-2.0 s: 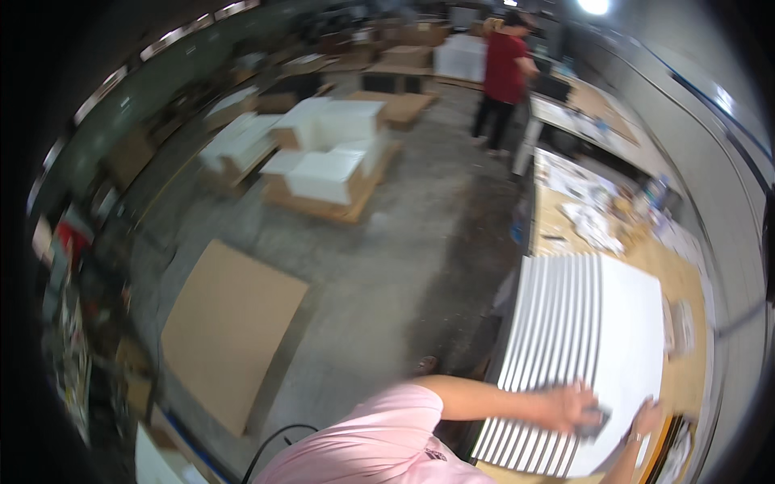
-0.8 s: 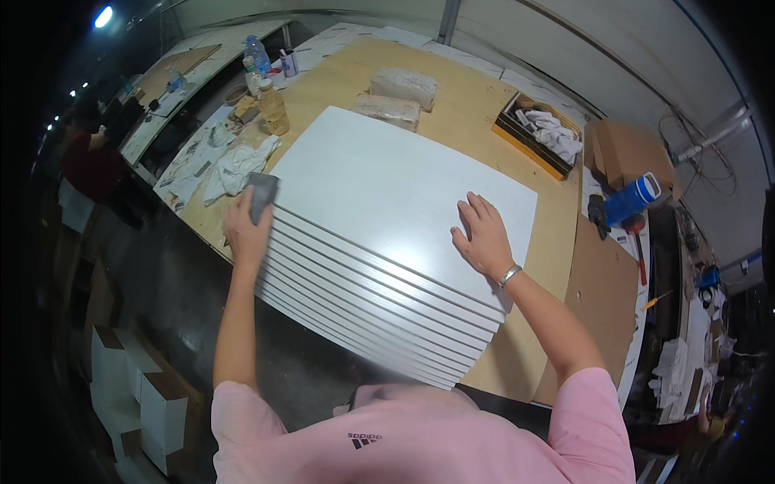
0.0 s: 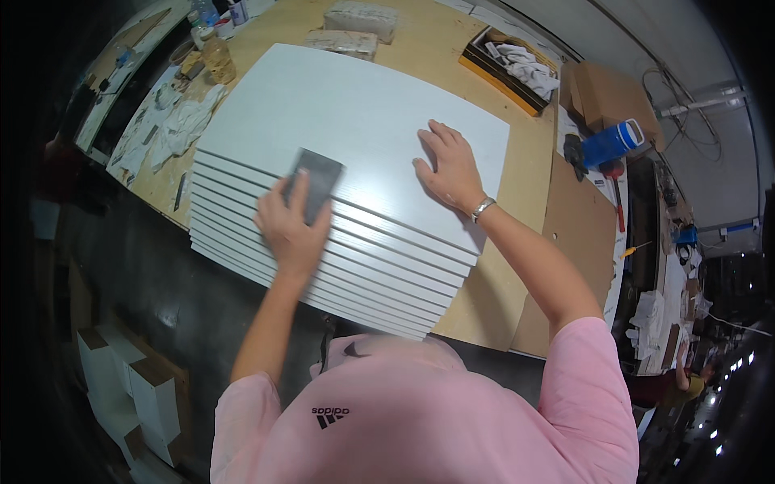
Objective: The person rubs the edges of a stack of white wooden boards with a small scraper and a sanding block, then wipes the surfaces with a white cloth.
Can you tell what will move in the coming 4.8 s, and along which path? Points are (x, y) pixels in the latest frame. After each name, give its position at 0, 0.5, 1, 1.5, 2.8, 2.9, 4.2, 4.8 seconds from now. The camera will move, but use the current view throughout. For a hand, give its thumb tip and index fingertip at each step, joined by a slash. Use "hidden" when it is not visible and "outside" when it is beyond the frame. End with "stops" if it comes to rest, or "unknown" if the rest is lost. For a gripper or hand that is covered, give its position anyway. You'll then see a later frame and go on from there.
gray sanding block: (314, 184) (488, 311) (459, 262) (305, 224) (378, 285) (365, 271) (208, 190) (192, 170)
left hand: (338, 215)/(324, 179) (464, 318)/(478, 290) (460, 305)/(469, 275) (333, 248)/(314, 219) (370, 298)/(351, 271) (360, 283)/(342, 259) (221, 195)/(207, 172) (204, 174)/(191, 154)
right hand: (421, 163)/(425, 136) (421, 159)/(417, 132) (415, 159)/(414, 133) (413, 159)/(415, 131) (411, 156)/(416, 136) (413, 156)/(418, 135) (436, 166)/(433, 138) (438, 167)/(433, 138)

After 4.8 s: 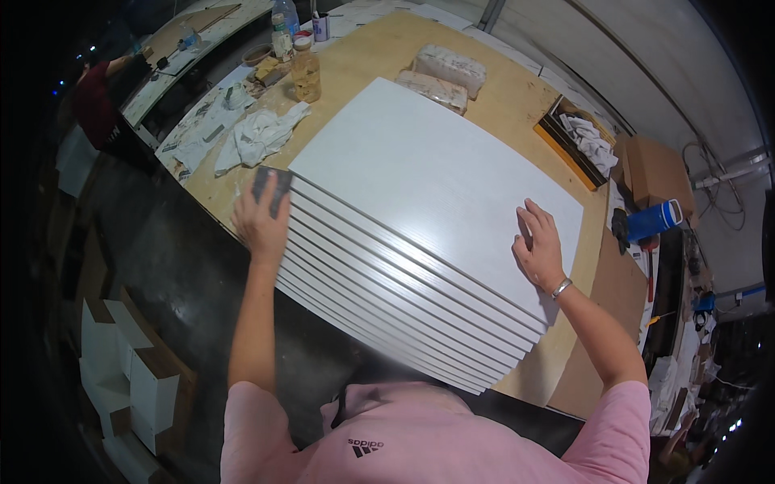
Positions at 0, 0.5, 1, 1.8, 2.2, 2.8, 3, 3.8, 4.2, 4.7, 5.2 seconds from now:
gray sanding block: (272, 190) (367, 224) (452, 249) (542, 369) (411, 303) (485, 346) (400, 312) (335, 286) (292, 264) (312, 261) (404, 317)
left hand: (285, 197)/(274, 173) (377, 248)/(373, 218) (466, 289)/(481, 260) (530, 386)/(553, 373) (414, 324)/(429, 301) (475, 358)/(490, 341) (422, 326)/(420, 304) (361, 297)/(341, 280) (308, 273)/(290, 252) (308, 283)/(317, 262) (401, 335)/(421, 330)
right hand: (522, 240)/(521, 212) (521, 240)/(520, 212) (522, 229)/(526, 203) (542, 194)/(553, 180) (513, 233)/(523, 206) (516, 235)/(525, 208) (516, 234)/(525, 208) (519, 237)/(529, 209) (541, 237)/(548, 216) (526, 346)/(516, 350) (528, 341)/(518, 345)

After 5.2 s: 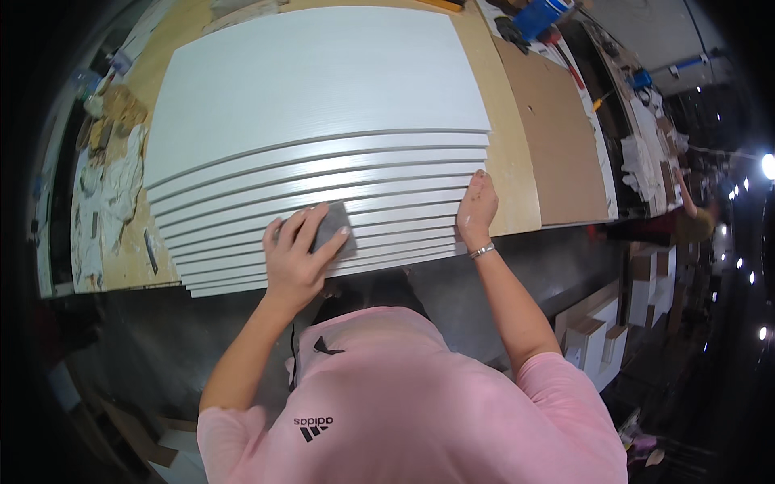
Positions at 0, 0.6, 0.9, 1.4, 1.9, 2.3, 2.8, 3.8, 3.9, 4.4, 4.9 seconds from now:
gray sanding block: (332, 230) (439, 223) (421, 229) (475, 206) (409, 222) (346, 243) (174, 294) (158, 241) stops
left hand: (343, 249)/(355, 230) (421, 244)/(445, 227) (415, 251)/(436, 226) (455, 234)/(478, 210) (398, 244)/(415, 217) (342, 263)/(347, 243) (192, 286)/(169, 284) (181, 251)/(177, 241) (181, 248)/(177, 239) (185, 257)/(182, 250) (183, 247)/(185, 253)
right hand: (475, 170)/(470, 181) (475, 195)/(457, 187) (481, 189)/(456, 183) (483, 188)/(448, 191) (475, 191)/(448, 190) (457, 199)/(450, 189) (463, 196)/(462, 189) (481, 190)/(476, 206) (481, 189)/(477, 205) (482, 197)/(476, 213) (478, 192)/(474, 206)

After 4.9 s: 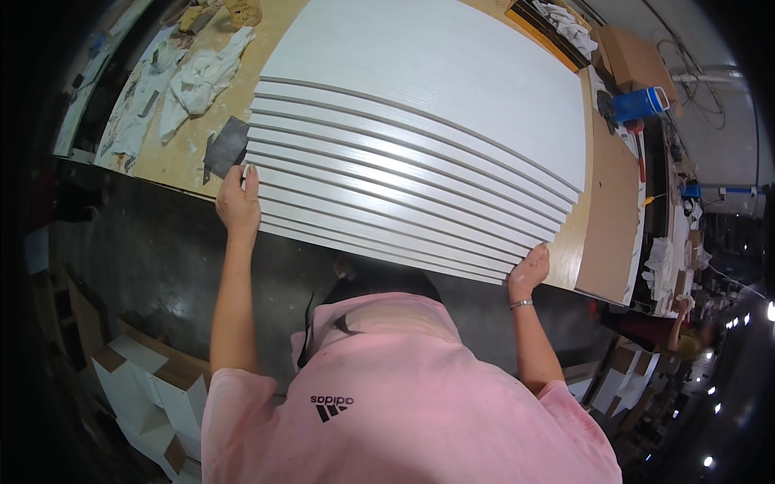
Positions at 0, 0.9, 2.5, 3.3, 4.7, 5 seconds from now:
gray sanding block: (226, 146) (310, 188) (461, 252) (503, 254) (472, 262) (495, 261)
left hand: (252, 167)/(247, 173) (322, 215)/(317, 169) (449, 276)/(469, 250) (484, 272)/(510, 248) (464, 277)/(473, 250) (486, 276)/(497, 252)
right hand: (543, 242)/(531, 252) (542, 247)/(532, 256) (532, 244)/(529, 242) (517, 237)/(516, 238) (514, 246)/(528, 230) (512, 246)/(527, 240)

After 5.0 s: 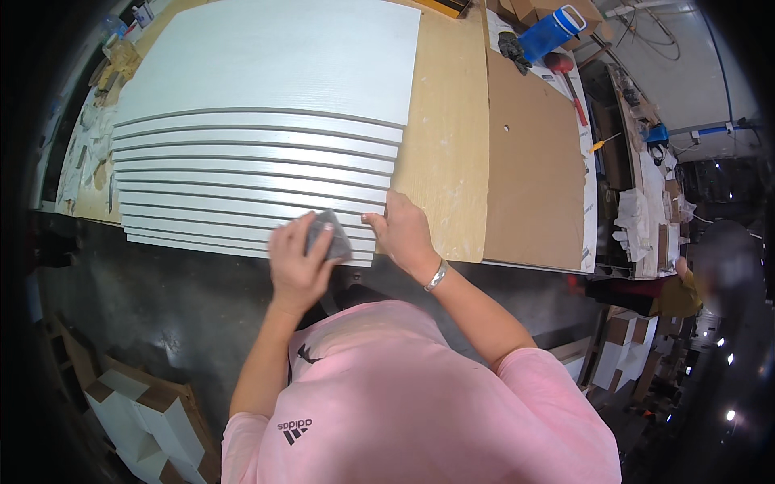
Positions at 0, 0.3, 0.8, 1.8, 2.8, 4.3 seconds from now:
gray sanding block: (328, 237) (307, 233) (262, 237) (152, 239) (360, 268) (291, 256)
left hand: (331, 257)/(325, 225) (300, 248)/(286, 219) (257, 253)/(240, 225) (161, 242)/(138, 234) (347, 287)/(337, 260) (304, 274)/(281, 241)
right hand: (365, 218)/(385, 207) (364, 202)/(385, 197) (379, 204)/(391, 207) (396, 202)/(410, 197) (382, 200)/(396, 193) (469, 376)/(475, 377)

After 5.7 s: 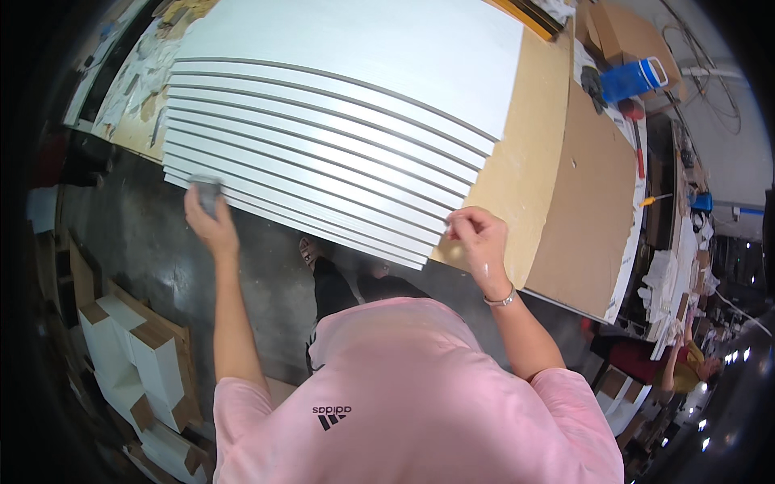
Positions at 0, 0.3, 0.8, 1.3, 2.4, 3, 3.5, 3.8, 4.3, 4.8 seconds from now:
gray sanding block: (206, 195) (267, 197) (200, 173) (193, 84) stops
small wide metal scraper: (136, 78) (136, 78) (136, 78) (136, 78) (136, 83) (137, 81) (133, 66) (139, 63) (141, 56) (137, 44)
left hand: (229, 199)/(205, 185) (265, 200)/(236, 182) (214, 179)/(187, 166) (178, 93)/(164, 75) (141, 101)/(139, 95) (142, 96)/(133, 83) (144, 81)/(147, 66) (158, 48)/(153, 50) (143, 52)/(145, 48) (147, 49)/(149, 47)
right hand: (461, 215)/(453, 217) (488, 167)/(488, 151) (397, 129)/(412, 85) (419, 149)/(438, 103) (425, 150)/(443, 103) (204, 100)/(201, 80) (147, 75)/(152, 72) (157, 73)/(159, 71) (160, 64)/(161, 63) (159, 47)/(158, 51)

